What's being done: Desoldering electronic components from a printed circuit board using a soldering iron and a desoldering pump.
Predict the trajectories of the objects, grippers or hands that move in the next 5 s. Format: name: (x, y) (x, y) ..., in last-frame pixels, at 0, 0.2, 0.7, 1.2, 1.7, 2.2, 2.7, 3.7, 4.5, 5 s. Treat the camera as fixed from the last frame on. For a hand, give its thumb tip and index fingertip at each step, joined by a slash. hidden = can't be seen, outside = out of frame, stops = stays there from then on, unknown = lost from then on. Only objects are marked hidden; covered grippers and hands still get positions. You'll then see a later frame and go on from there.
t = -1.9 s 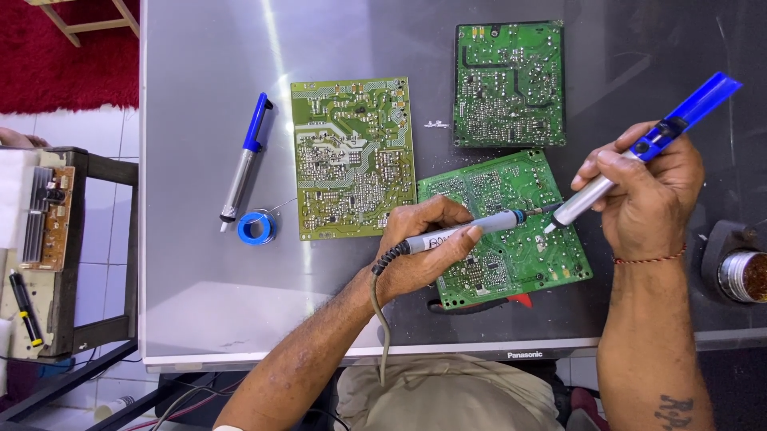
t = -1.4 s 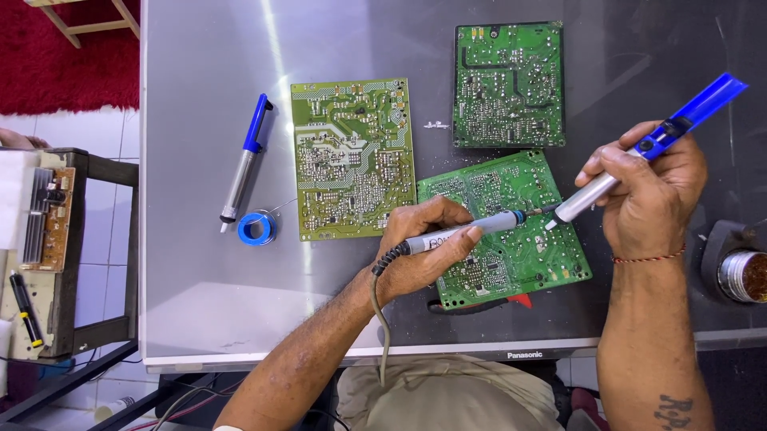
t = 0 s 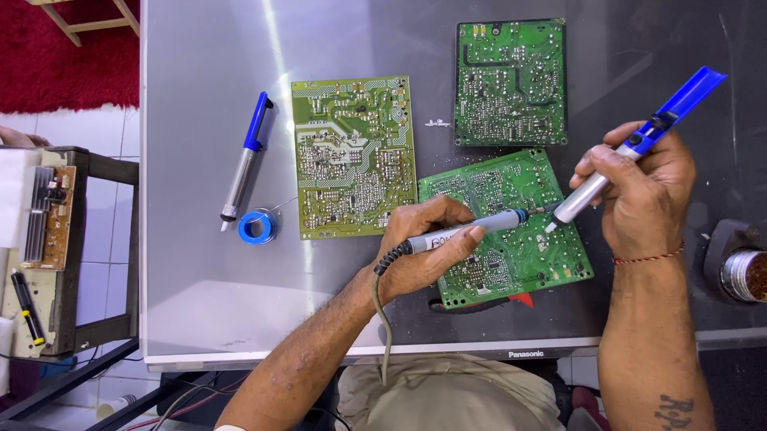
blue and silver desoldering pump: (632, 151) (628, 152) (622, 149) (617, 144) (612, 144) (613, 144) (642, 152) (748, 130) (723, 141) (705, 134)
right hand: (594, 149)/(607, 138) (591, 151)/(605, 138) (582, 152)/(595, 142) (574, 154)/(587, 144) (567, 155)/(581, 146) (583, 159)/(580, 150) (617, 152)/(605, 165) (748, 128)/(729, 112) (734, 137)/(696, 125) (735, 118)/(663, 133)

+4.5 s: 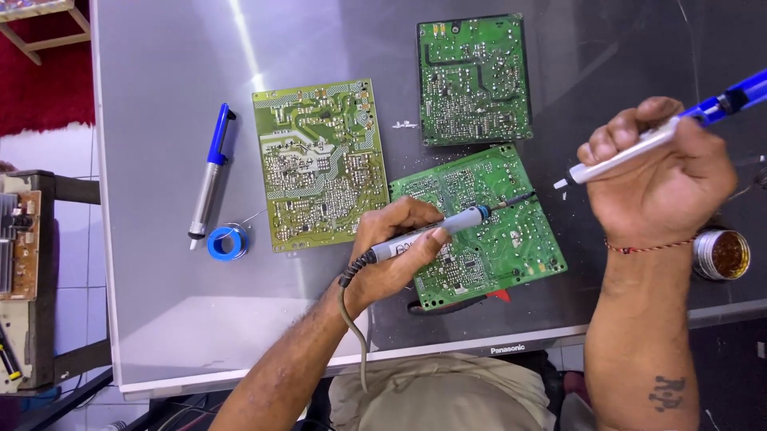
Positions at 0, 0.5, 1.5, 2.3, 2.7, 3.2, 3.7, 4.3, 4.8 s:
blue and silver desoldering pump: (671, 129) (655, 123) (651, 133) (654, 127) (658, 128) (645, 130) (647, 131) (645, 132) (637, 135)
left hand: (444, 232)/(440, 222) (441, 231)/(436, 224) (437, 231)/(436, 225) (431, 231)/(431, 229) stops
right hand: (681, 124)/(645, 114) (681, 106)/(617, 123) (621, 139)/(616, 148) (672, 106)/(643, 96) (698, 111)/(642, 102) (650, 111)/(630, 106) (656, 107)/(663, 83) (648, 107)/(651, 93) (632, 115)/(649, 91)

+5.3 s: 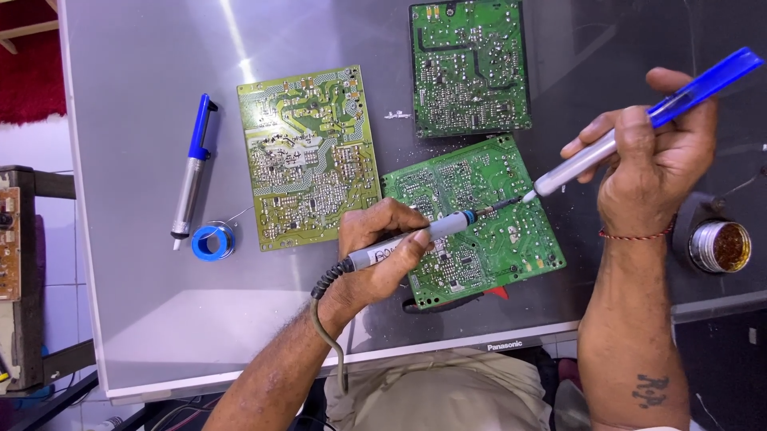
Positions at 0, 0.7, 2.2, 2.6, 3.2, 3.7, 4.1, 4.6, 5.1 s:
blue and silver desoldering pump: (639, 127) (665, 122) (677, 161) (671, 150) (654, 139) (645, 137) (640, 134) (657, 133) (653, 132)
right hand: (630, 107)/(653, 82) (688, 86)/(698, 62) (762, 116)/(675, 151) (730, 120)/(693, 85) (662, 123)/(679, 81) (645, 120)/(662, 84) (639, 115)/(656, 83) (674, 113)/(684, 79) (665, 104)/(683, 79)

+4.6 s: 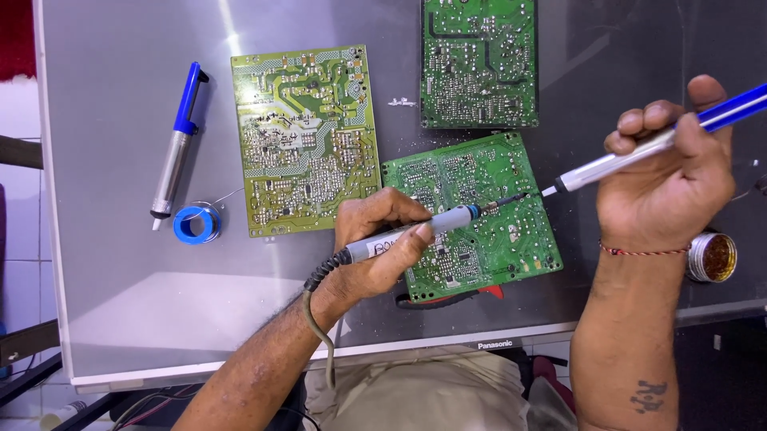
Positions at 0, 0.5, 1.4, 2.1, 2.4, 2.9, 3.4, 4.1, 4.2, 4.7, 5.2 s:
blue and silver desoldering pump: (666, 140) (662, 139) (662, 138) (667, 140) (668, 140) (668, 140) (669, 139) (669, 139) (668, 139) (672, 140) (688, 170)
left hand: (429, 228)/(427, 225) (431, 220)/(429, 218) (434, 220)/(432, 220) (438, 222)/(435, 224) (438, 223)/(436, 222) (444, 234)/(442, 228) stops
right hand: (685, 121)/(698, 87) (678, 111)/(697, 87) (675, 110)/(692, 87) (687, 115)/(696, 90) (685, 114)/(696, 91) (685, 116)/(696, 91) (687, 116)/(696, 90) (686, 115)/(695, 92) (684, 116)/(692, 91) (692, 114)/(696, 93) outside/(702, 139)

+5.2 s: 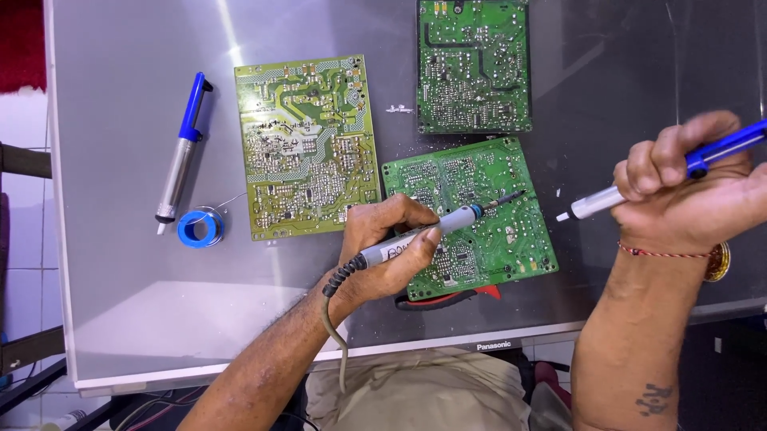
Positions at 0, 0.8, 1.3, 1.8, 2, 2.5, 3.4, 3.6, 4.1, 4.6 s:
blue and silver desoldering pump: (675, 171) (664, 137) (661, 138) (655, 137) (655, 137) (653, 137) (655, 147) (620, 154) (599, 161) (587, 160)
left hand: (437, 230)/(434, 229) (437, 234)/(435, 233) (437, 232)/(435, 229) (436, 231)/(434, 231) (436, 232)/(436, 229) (438, 231)/(435, 228) (429, 233)/(429, 228) (422, 227)/(421, 220) (421, 228)/(420, 226) (421, 233)/(421, 228)
right hand: outside/(687, 141) (675, 117)/(722, 68) (669, 118)/(713, 71) (651, 118)/(703, 72) (653, 118)/(704, 72) (650, 118)/(702, 75) (724, 114)/(691, 94) (659, 111)/(635, 99) (609, 117)/(602, 102) (586, 121)/(585, 104)

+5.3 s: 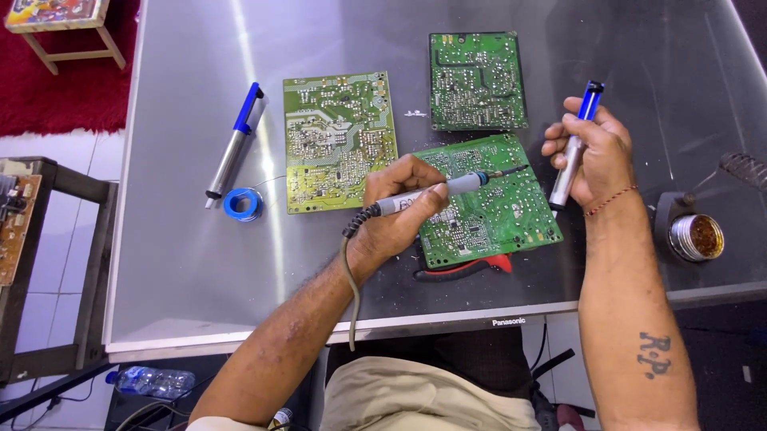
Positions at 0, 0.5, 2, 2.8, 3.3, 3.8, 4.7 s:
grey corded soldering iron: (437, 192) (421, 174) (419, 175) (426, 187) stops
blue and silver desoldering pump: (576, 145) (577, 143) (607, 161) (643, 198) (635, 196) (646, 190) (664, 200)
left hand: (444, 186)/(441, 186) (422, 169)/(423, 168) (422, 170)/(422, 169) (431, 181)/(433, 184) (433, 184)/(434, 187) stops
right hand: (566, 121)/(565, 105) (566, 120)/(565, 105) (580, 150)/(597, 125) (672, 156)/(656, 127) (622, 189)/(659, 150) (712, 161)/(647, 203) (710, 165)/(689, 189)

